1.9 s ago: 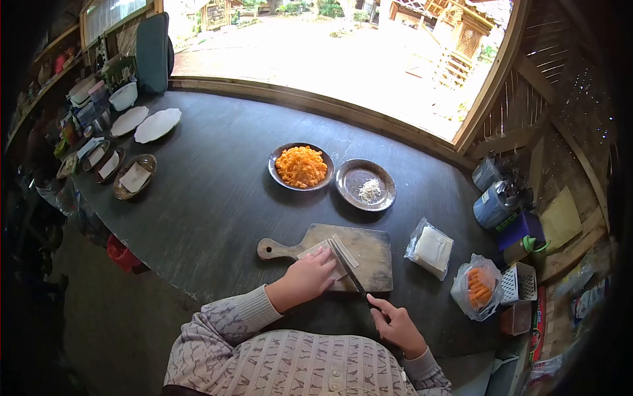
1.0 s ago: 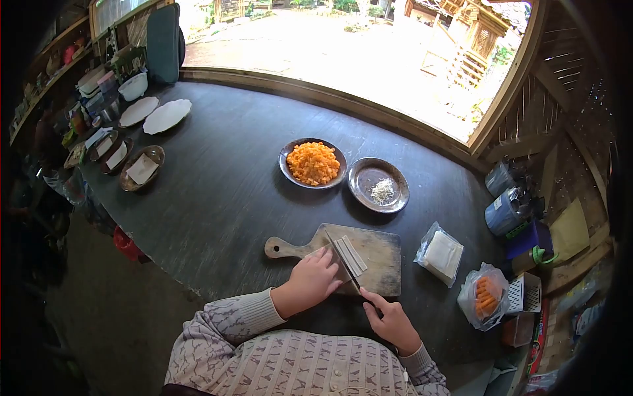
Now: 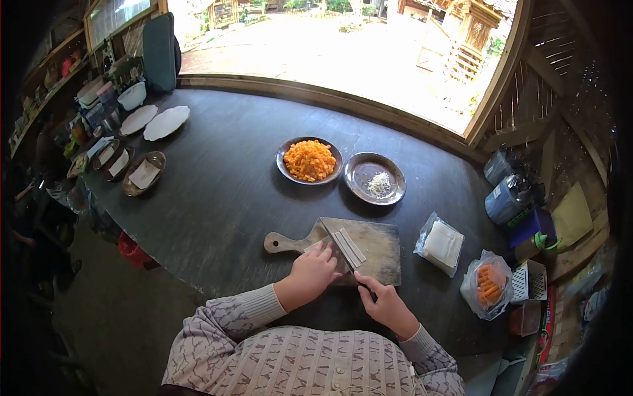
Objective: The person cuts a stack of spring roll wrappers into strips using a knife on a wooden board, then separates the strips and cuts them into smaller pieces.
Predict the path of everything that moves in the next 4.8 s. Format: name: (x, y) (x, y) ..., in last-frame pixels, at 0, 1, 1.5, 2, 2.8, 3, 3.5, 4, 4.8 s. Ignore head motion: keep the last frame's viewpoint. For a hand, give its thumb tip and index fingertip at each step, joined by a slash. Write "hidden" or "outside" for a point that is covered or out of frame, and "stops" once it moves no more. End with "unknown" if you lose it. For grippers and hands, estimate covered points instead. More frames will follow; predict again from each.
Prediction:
left hand: (336, 274)/(332, 253) (332, 276)/(333, 253) (329, 278)/(325, 258) (331, 277)/(326, 258) (329, 280)/(324, 261) (329, 281)/(324, 262) (329, 280)/(324, 263) (329, 279)/(323, 263) (323, 277)/(324, 257)

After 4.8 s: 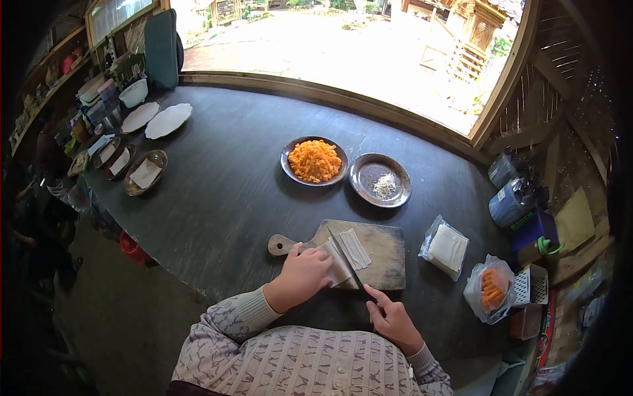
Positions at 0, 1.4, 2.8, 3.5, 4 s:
right hand: (368, 303)/(367, 285) (363, 301)/(358, 288) (368, 308)/(363, 295) (363, 292)/(358, 280) (359, 300)/(354, 288)

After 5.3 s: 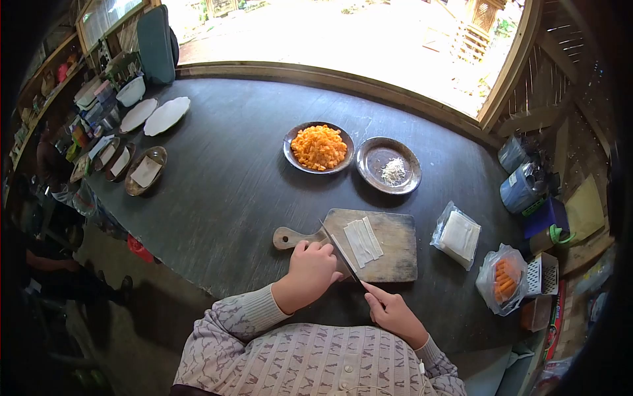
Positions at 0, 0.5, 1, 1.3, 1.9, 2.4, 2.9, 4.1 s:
black-handled kitchen knife: (353, 272) (347, 263) (365, 289) (368, 293) (360, 267) (364, 266) (356, 265) (355, 266)
left hand: (339, 275)/(327, 264) (338, 275)/(325, 264) (338, 275)/(326, 261) (337, 276)/(329, 258) (330, 264)/(328, 256) (341, 262)/(333, 250) (342, 264)/(337, 243) (340, 266)/(331, 249)
right hand: (366, 296)/(361, 281) (359, 286)/(353, 273) (379, 312)/(375, 297) (381, 313)/(377, 298) (371, 286)/(365, 270) (373, 286)/(368, 267) (368, 290)/(362, 271) (366, 291)/(360, 274)

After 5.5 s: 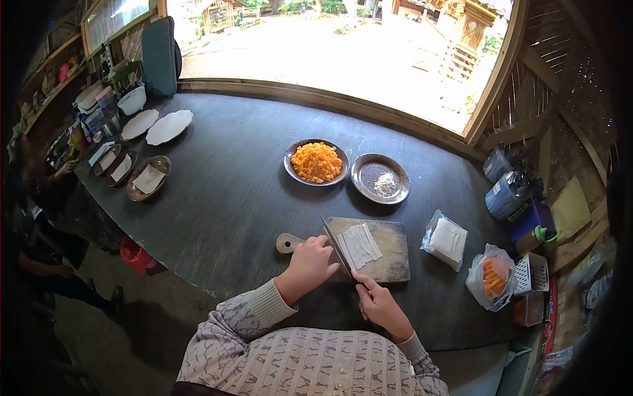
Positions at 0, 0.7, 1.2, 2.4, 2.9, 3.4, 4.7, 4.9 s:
black-handled kitchen knife: (346, 264) (345, 265) (347, 269) (354, 278) (357, 283) (348, 269) (392, 224) (393, 226)
left hand: (336, 264)/(327, 251) (336, 268)/(325, 257) (337, 268)/(323, 258) (337, 269)/(330, 268) (339, 269)/(332, 266) (339, 271)/(333, 265) (388, 258)/(390, 234) (388, 256)/(389, 235)
right hand: (358, 286)/(352, 273) (355, 286)/(350, 270) (358, 290)/(352, 275) (367, 300)/(360, 286) (371, 305)/(363, 293) (360, 287)/(353, 274) (395, 251)/(398, 239) (398, 251)/(402, 239)

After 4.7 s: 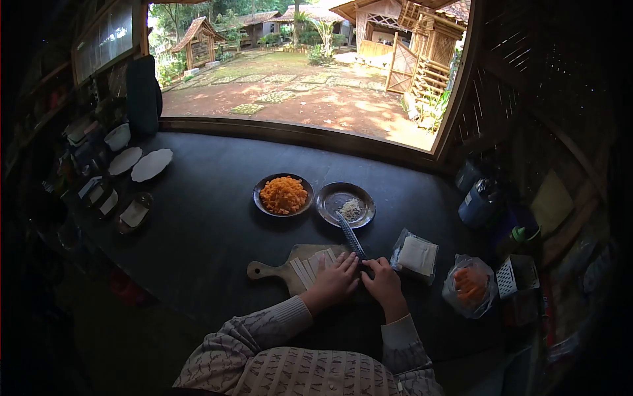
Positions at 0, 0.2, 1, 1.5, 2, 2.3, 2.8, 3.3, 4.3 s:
left hand: (355, 279)/(355, 256) (355, 277)/(355, 257) (320, 257)/(323, 249) (315, 271)/(316, 261) (315, 283)/(319, 261) (315, 283)/(314, 268) (311, 282)/(309, 275) (303, 278)/(301, 268) (319, 273)/(320, 267)
right hand: (362, 272)/(364, 261) (364, 271)/(367, 260) (308, 284)/(329, 244) (324, 281)/(331, 255) (321, 282)/(327, 256) (319, 286)/(324, 269) (320, 285)/(322, 277) (318, 275)/(317, 266) (342, 260)/(343, 250)

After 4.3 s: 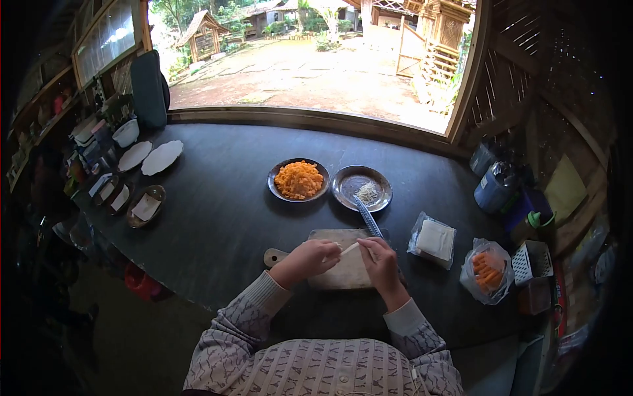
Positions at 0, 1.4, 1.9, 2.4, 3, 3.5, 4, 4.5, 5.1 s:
black-handled kitchen knife: (377, 234) (398, 296) (395, 294) (396, 295) (394, 292) (392, 289) (387, 282) (392, 290) (391, 290)
stack of white spring roll wrappers: (346, 250) (320, 249) stops
left hand: (338, 258)/(338, 253) (364, 279)/(372, 273) (366, 279)/(378, 265) (366, 282)/(379, 266) (366, 283)/(378, 266) (370, 282)/(377, 267) stops
right hand: (361, 245)/(361, 235) (404, 328)/(405, 308) (401, 325)/(402, 306) (404, 323)/(404, 305) (403, 320)/(401, 303) (400, 317)/(399, 301) (392, 307)/(392, 289) (399, 317)/(401, 299) (399, 319)/(400, 302)

